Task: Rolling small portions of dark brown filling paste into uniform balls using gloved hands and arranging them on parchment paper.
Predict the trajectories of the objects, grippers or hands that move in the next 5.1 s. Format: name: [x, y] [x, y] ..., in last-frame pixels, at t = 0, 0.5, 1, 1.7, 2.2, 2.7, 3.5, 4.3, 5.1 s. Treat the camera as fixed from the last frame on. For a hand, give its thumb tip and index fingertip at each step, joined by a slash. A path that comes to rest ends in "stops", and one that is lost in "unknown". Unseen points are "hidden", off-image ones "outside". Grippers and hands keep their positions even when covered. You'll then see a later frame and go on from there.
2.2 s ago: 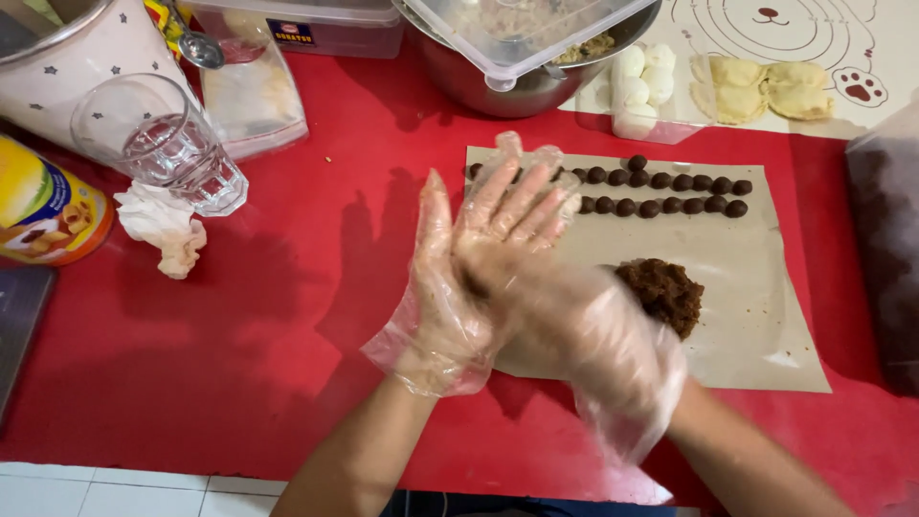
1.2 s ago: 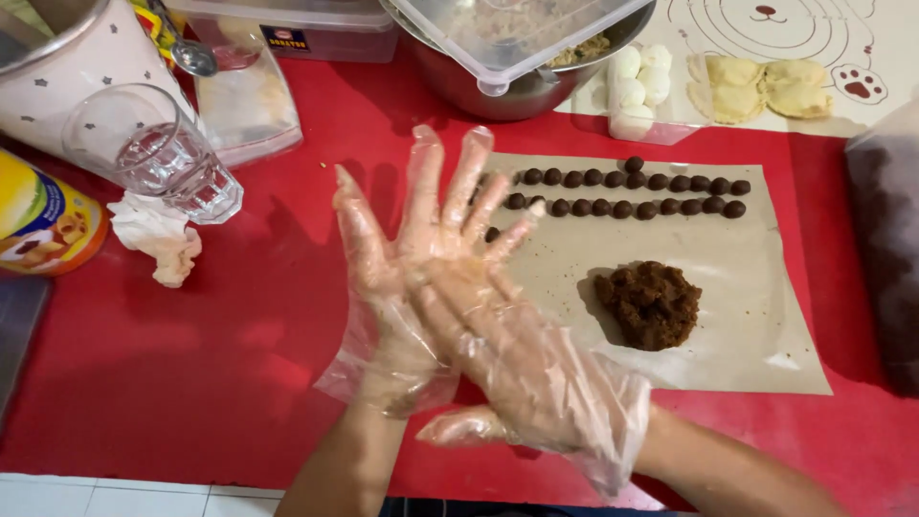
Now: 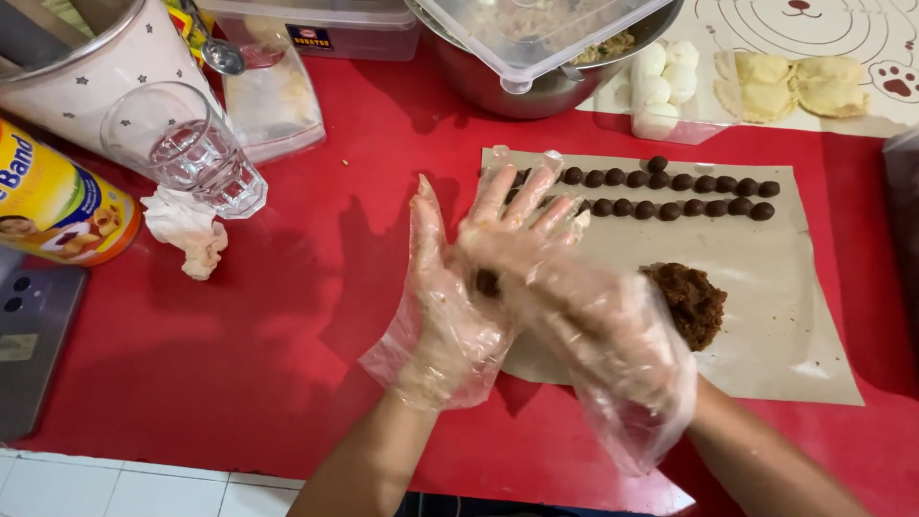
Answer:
left hand: [412, 196]/[516, 162] [391, 192]/[485, 140] [390, 194]/[471, 135] [405, 194]/[492, 147] [415, 199]/[504, 156] [430, 196]/[526, 170] [378, 192]/[464, 135] [386, 191]/[473, 135] [400, 197]/[486, 144]
right hand: [513, 313]/[489, 259] [449, 373]/[450, 266] [454, 389]/[452, 284] [513, 429]/[441, 283] [499, 321]/[486, 282] [510, 312]/[475, 290] [453, 354]/[461, 260] [459, 371]/[451, 273] [457, 385]/[448, 271]

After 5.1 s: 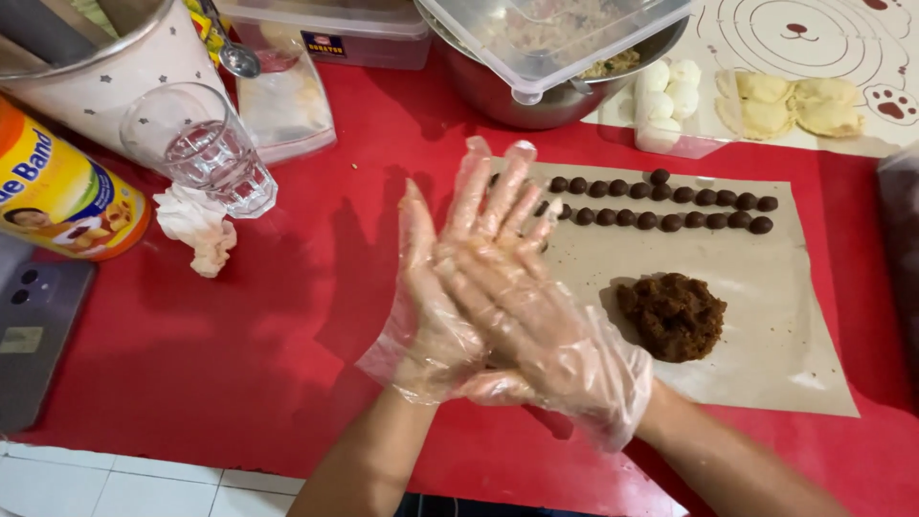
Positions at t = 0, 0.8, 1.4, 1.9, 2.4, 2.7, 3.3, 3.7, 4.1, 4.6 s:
small dark brown paste ball: hidden hidden [481, 283] [481, 285] [502, 268] [510, 261] [512, 261] [512, 261] [538, 251] [567, 241]
left hand: [411, 195]/[496, 147] [412, 192]/[502, 147] [407, 194]/[494, 151] [402, 192]/[492, 146] [335, 198]/[371, 112] [328, 191]/[379, 109] [330, 184]/[380, 124] [329, 182]/[382, 121] [341, 178]/[389, 128] [345, 179]/[397, 127]
right hand: [463, 380]/[458, 268] [510, 386]/[458, 262] [480, 375]/[480, 242] [492, 300]/[475, 249] [523, 240]/[518, 224] [520, 247]/[506, 238] [539, 269]/[532, 286] [579, 238]/[567, 236] [494, 255]/[499, 282] [569, 238]/[561, 223]

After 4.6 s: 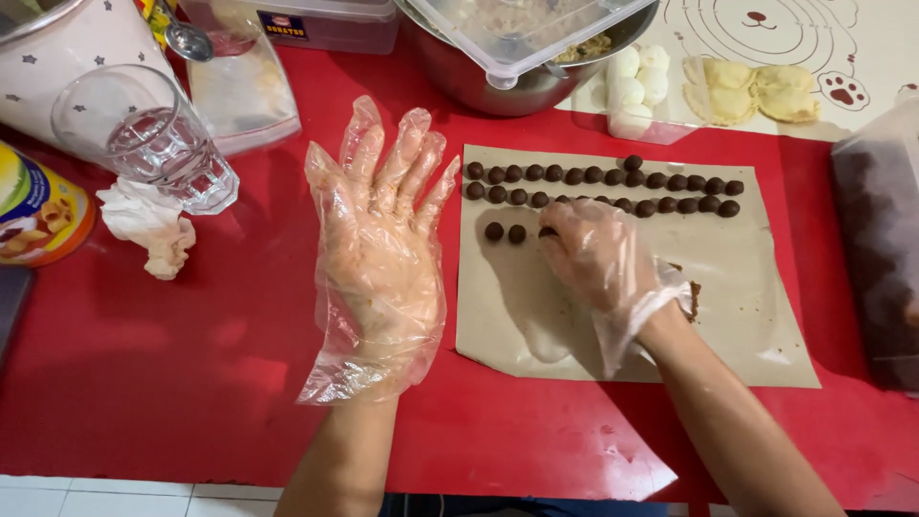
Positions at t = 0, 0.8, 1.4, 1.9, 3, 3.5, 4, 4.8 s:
small dark brown paste ball: [515, 234] [515, 234] [523, 234] [545, 207] [532, 222] [523, 223] [522, 218] hidden
left hand: [318, 173]/[371, 117] [326, 176]/[379, 123] [316, 172]/[376, 118] [382, 159]/[439, 123] [517, 236]/[521, 203] [515, 225]/[519, 204] [515, 221]/[523, 188] [505, 245]/[540, 214]
right hand: [549, 230]/[541, 215] [566, 216]/[560, 198] [526, 237]/[526, 211] [544, 205]/[545, 195] [544, 223]/[542, 209] [595, 224]/[592, 201] [663, 263]/[651, 267] [536, 238]/[547, 206]

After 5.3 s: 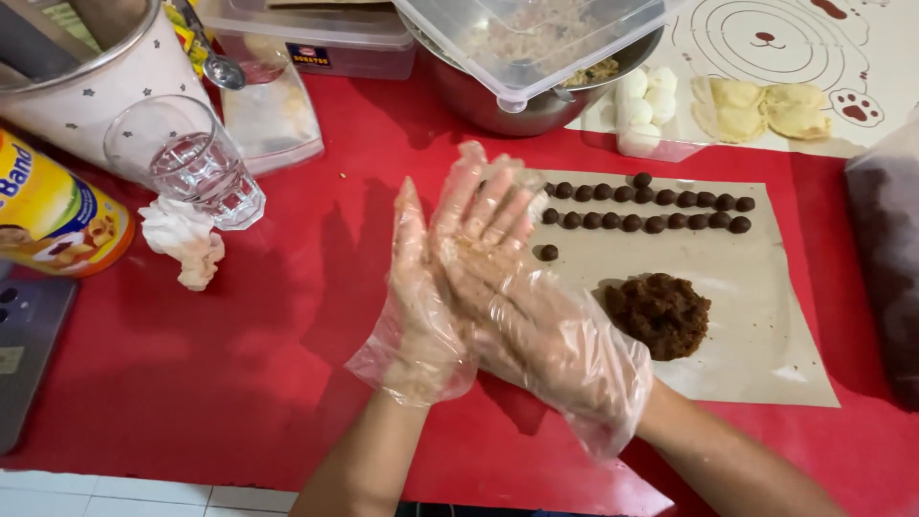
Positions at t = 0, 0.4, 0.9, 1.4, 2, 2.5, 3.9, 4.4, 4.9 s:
left hand: [404, 195]/[482, 158] [375, 192]/[451, 146] [385, 197]/[465, 152] [384, 199]/[461, 151] [391, 199]/[468, 157] [387, 203]/[461, 152] [390, 199]/[467, 151] [387, 197]/[466, 152] [365, 197]/[439, 140]
right hand: [470, 332]/[457, 270] [441, 385]/[441, 285] [451, 365]/[446, 260] [450, 390]/[440, 278] [487, 332]/[466, 230] [453, 393]/[444, 276] [450, 391]/[438, 270] [467, 370]/[442, 263] [444, 391]/[436, 279]

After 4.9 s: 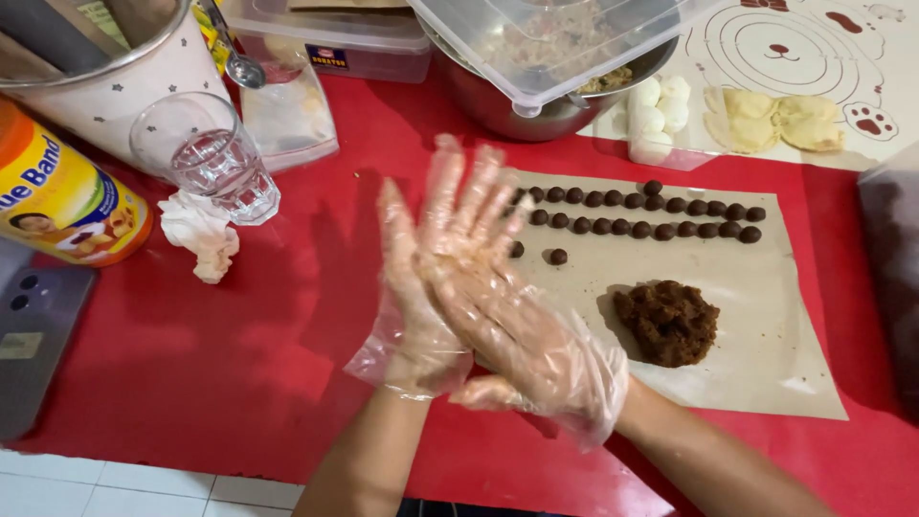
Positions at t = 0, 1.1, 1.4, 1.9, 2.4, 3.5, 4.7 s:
left hand: [384, 196]/[457, 143] [388, 192]/[458, 149] [403, 197]/[476, 152] [411, 197]/[487, 158] [403, 195]/[479, 152] [391, 193]/[468, 147] [401, 192]/[481, 150]
right hand: [456, 389]/[452, 278] [492, 348]/[474, 237] [456, 389]/[448, 291] [472, 370]/[442, 266] [466, 365]/[448, 265] [497, 332]/[489, 253] [480, 355]/[465, 271]

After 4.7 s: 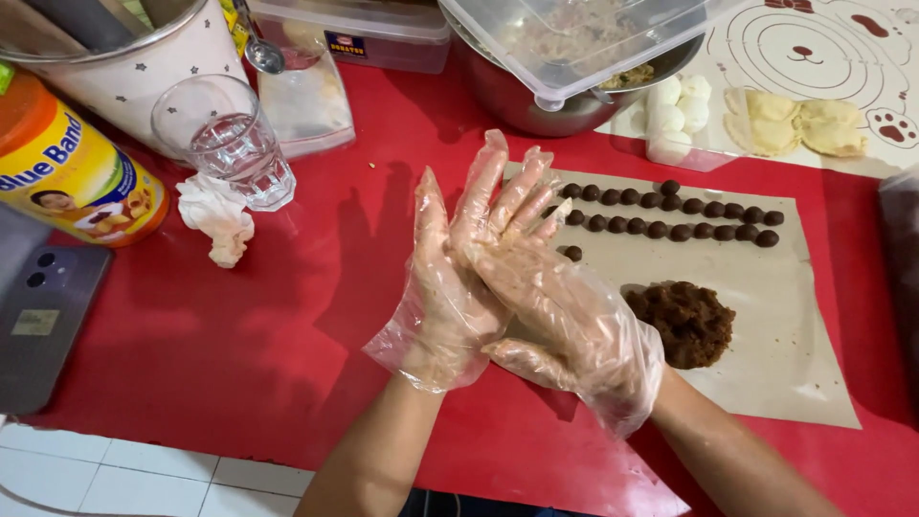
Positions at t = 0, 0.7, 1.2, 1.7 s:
small dark brown paste ball: hidden hidden [484, 274] [558, 227]
left hand: [421, 180]/[501, 141] [415, 184]/[492, 140] [410, 184]/[486, 138] [386, 192]/[421, 124]
right hand: [496, 348]/[485, 263] [494, 337]/[486, 256] [515, 286]/[506, 237] [554, 243]/[544, 191]

